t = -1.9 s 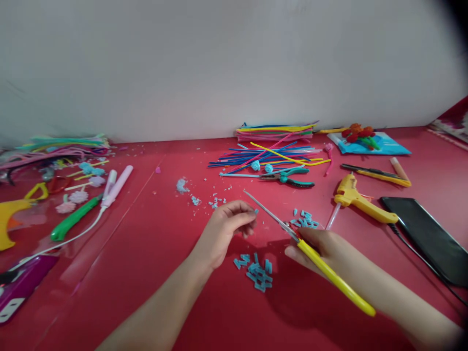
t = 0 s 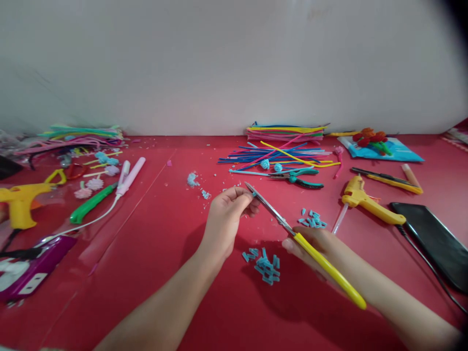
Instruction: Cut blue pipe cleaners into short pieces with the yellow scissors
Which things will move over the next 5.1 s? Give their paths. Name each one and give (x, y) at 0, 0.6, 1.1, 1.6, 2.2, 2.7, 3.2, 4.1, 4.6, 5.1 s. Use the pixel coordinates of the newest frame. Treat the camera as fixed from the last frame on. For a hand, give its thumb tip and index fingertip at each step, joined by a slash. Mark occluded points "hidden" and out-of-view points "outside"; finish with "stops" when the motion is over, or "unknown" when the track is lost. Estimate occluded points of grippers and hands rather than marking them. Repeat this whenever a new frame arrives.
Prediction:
yellow-handled scissors: (294, 234) (289, 227) (302, 208) (302, 218) (298, 231) (297, 232) (299, 235) (300, 233) (300, 232) (303, 223)
short blue pipe cleaner piece: (254, 194) (250, 194) (287, 222) (275, 210) (263, 199) (265, 203) (260, 198) (257, 197) (258, 196) (269, 204)
left hand: (251, 197)/(255, 201) (249, 196)/(252, 198) (288, 223)/(287, 226) (277, 215)/(278, 216) (264, 207)/(265, 206) (266, 211)/(269, 208) (263, 204)/(264, 201) (262, 205)/(266, 201) (262, 204)/(264, 203) (269, 208)/(272, 209)
right hand: (280, 247)/(297, 255) (280, 238)/(299, 247) (292, 222)/(296, 227) (295, 231)/(308, 233) (301, 242)/(311, 236) (302, 244)/(311, 235) (302, 246)/(312, 238) (303, 241)/(313, 237) (303, 241)/(316, 240) (301, 232)/(312, 235)

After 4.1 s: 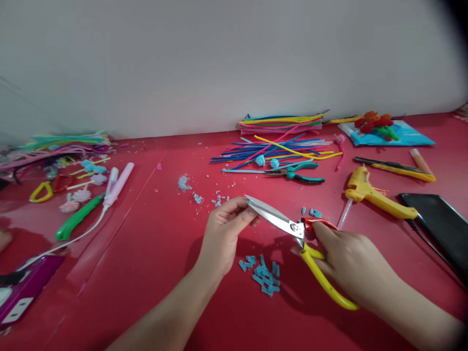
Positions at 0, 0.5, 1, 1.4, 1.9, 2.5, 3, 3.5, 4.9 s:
yellow-handled scissors: (301, 237) (301, 236) (303, 225) (320, 223) (318, 223) (310, 227) (296, 235) stops
short blue pipe cleaner piece: (249, 203) (250, 202) (263, 210) (293, 246) (294, 248) (292, 243) (256, 208) (253, 204) (248, 202)
left hand: (256, 212)/(259, 208) (255, 211)/(258, 210) (264, 215)/(267, 216) (293, 247)/(295, 258) (293, 247)/(293, 256) (290, 247)/(292, 252) (259, 215)/(259, 211) (253, 214)/(255, 214) (252, 212)/(253, 212)
right hand: (305, 247)/(315, 241) (304, 247)/(319, 244) (302, 236)/(314, 238) (296, 242)/(299, 243) (294, 244)/(299, 248) (299, 246)/(306, 248) (298, 248)/(309, 241) (299, 248)/(312, 244) (298, 248)/(316, 248)

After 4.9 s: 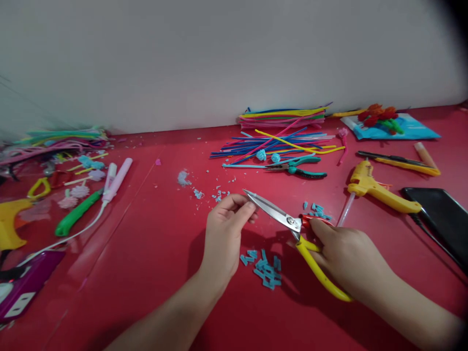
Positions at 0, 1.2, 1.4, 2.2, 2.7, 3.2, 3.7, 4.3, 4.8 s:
yellow-handled scissors: (297, 231) (323, 224) (320, 230) (296, 230) (297, 230) (299, 230) (309, 225) (328, 216) (304, 225)
short blue pipe cleaner piece: (249, 197) (299, 241) (292, 233) (254, 197) (252, 197) (252, 197) (274, 211) (299, 241) (271, 211)
left hand: (253, 206)/(254, 207) (295, 247)/(300, 250) (287, 238)/(292, 239) (256, 207)/(258, 205) (257, 206)/(258, 206) (256, 204)/(257, 204) (273, 214)/(276, 216) (299, 242)/(301, 247) (275, 217)/(274, 217)
right hand: (300, 243)/(317, 242) (304, 242)/(308, 248) (300, 241)/(310, 244) (299, 243)/(313, 237) (299, 243)/(315, 240) (300, 242)/(316, 240) (301, 232)/(311, 236) (302, 233)/(304, 240) (297, 241)/(313, 235)

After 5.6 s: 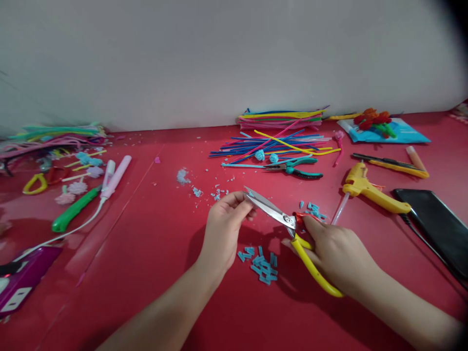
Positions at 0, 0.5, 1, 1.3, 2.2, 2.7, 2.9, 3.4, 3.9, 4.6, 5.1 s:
yellow-handled scissors: (292, 228) (292, 228) (294, 225) (308, 219) (321, 211) (293, 230) (295, 234) (305, 237) (303, 236) (332, 206) (341, 187)
short blue pipe cleaner piece: (251, 194) (249, 194) (248, 194) (271, 212) (293, 229) (253, 197) (253, 198) (254, 197) (254, 197) hidden hidden
left hand: (252, 203)/(255, 204) (252, 202)/(256, 202) (252, 202)/(255, 201) (272, 217)/(273, 216) (293, 234)/(292, 237) (255, 206)/(256, 204) (256, 204)/(258, 204) (255, 203)/(257, 202) (254, 203)/(256, 205) (286, 229)/(289, 237) (262, 221)/(267, 219)
right hand: (295, 240)/(309, 237) (295, 239)/(309, 238) (295, 236)/(312, 236) (294, 229)/(302, 233) (300, 226)/(304, 235) (293, 242)/(308, 241) (292, 244)/(308, 246) (293, 252)/(306, 259) (293, 253)/(310, 257) (311, 220)/(314, 221) (325, 204)/(325, 207)

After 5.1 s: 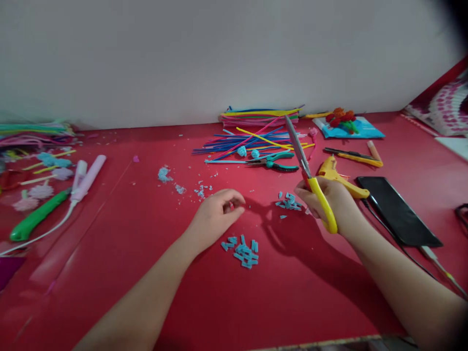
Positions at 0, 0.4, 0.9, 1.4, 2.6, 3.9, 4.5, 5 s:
yellow-handled scissors: (310, 177) (287, 198) (279, 209) (282, 209) (277, 216) (273, 216) (275, 216) (282, 207)
short blue pipe cleaner piece: hidden hidden (260, 232) (256, 224) (245, 198) (230, 187) (229, 187) (254, 204)
short blue pipe cleaner piece: hidden hidden (263, 234) (268, 224) hidden (247, 216) stops
left hand: (242, 213)/(246, 210) (254, 241)/(263, 247) (256, 231)/(258, 235) (253, 227)/(255, 229) (247, 202)/(246, 203) (234, 196)/(237, 196) (232, 194)/(235, 194) (254, 207)/(258, 211)
right hand: (297, 193)/(299, 196) (285, 211)/(283, 208) (274, 222)/(276, 224) (275, 228)/(278, 230) (273, 227)/(285, 226) (273, 227)/(287, 223) (275, 224)/(290, 224) (272, 216)/(277, 220)

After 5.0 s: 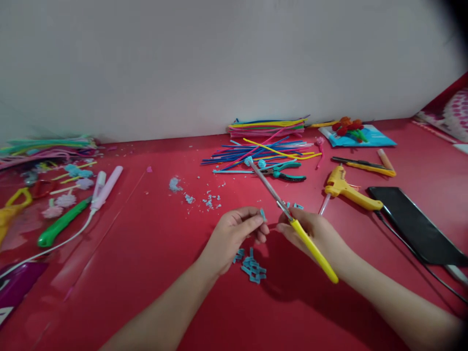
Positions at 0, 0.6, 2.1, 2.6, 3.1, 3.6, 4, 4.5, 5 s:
yellow-handled scissors: (291, 218) (300, 221) (282, 229) (282, 228) (286, 222) (302, 217) (297, 221) (281, 226) (282, 229)
short blue pipe cleaner piece: (263, 214) (280, 236) (238, 200) (236, 198) (254, 208) (279, 233) (275, 232) (243, 203) (240, 199)
left hand: (263, 218)/(267, 222) (279, 241)/(279, 242) (243, 208)/(246, 208) (242, 207)/(245, 206) (257, 213)/(259, 217) (279, 237)/(282, 242) (275, 235)/(277, 238) (247, 210)/(246, 209) (245, 209)/(246, 209)
right hand: (281, 227)/(287, 231) (285, 236)/(287, 237) (282, 240)/(296, 237) (283, 238)/(298, 237) (282, 227)/(291, 228) (282, 231)/(284, 235) (280, 231)/(285, 234) (282, 239)/(293, 233) (282, 241)/(295, 237)

